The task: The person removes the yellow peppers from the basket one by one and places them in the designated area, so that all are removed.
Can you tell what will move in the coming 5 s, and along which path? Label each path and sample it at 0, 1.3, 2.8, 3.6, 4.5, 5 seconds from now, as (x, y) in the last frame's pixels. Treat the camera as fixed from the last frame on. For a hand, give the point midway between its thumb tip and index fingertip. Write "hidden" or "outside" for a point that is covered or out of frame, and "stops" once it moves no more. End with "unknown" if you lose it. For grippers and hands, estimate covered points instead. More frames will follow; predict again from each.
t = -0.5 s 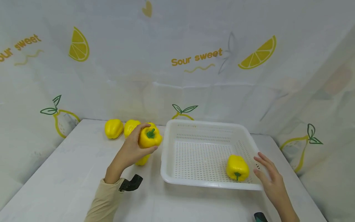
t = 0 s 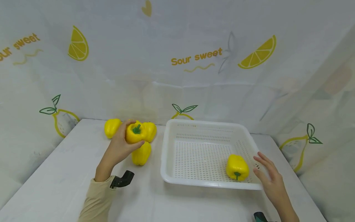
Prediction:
orange-yellow bell pepper: (136, 133) (123, 139) (123, 149) stops
left hand: (143, 133) (129, 138) (127, 141) (127, 140) (124, 136) (124, 135)

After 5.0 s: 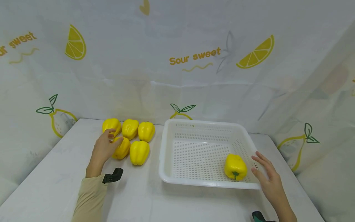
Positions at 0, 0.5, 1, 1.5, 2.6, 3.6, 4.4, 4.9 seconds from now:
left hand: (122, 134) (125, 133) (128, 132) (135, 132) (155, 136) (176, 147) (188, 155) (195, 160)

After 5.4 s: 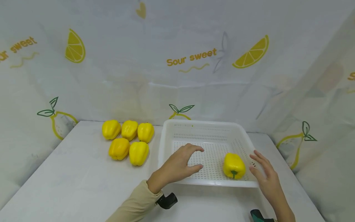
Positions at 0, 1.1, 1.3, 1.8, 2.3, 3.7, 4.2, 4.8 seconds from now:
left hand: (207, 159) (233, 164) (236, 164) (246, 158) (244, 150) (242, 163) (240, 164) (240, 160)

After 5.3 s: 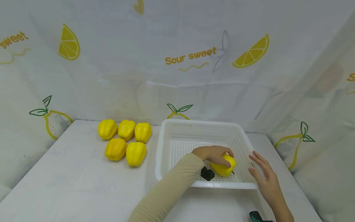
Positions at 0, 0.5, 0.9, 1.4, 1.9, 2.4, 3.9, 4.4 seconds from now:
yellow bell pepper: (224, 165) (222, 163) (219, 163) (218, 163) (218, 162) (218, 156) (216, 146) (216, 139)
left hand: (237, 164) (237, 164) (235, 168) (230, 168) (229, 168) (230, 160) (226, 146) (223, 139)

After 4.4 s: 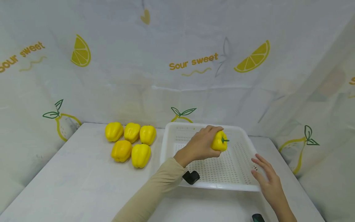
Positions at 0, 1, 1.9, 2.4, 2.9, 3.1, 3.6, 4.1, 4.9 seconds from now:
yellow bell pepper: (218, 141) (207, 138) (183, 136) (165, 139) (152, 142) (148, 140) (123, 134) (104, 135) (99, 147)
left hand: (226, 142) (215, 137) (191, 134) (173, 137) (160, 141) (155, 140) (130, 130) (112, 128) (105, 139)

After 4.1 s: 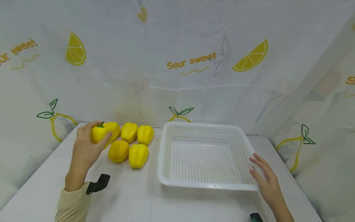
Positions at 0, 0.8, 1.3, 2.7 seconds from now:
yellow bell pepper: (101, 136) (96, 148) (97, 151) (100, 150)
left hand: (108, 129) (102, 139) stops

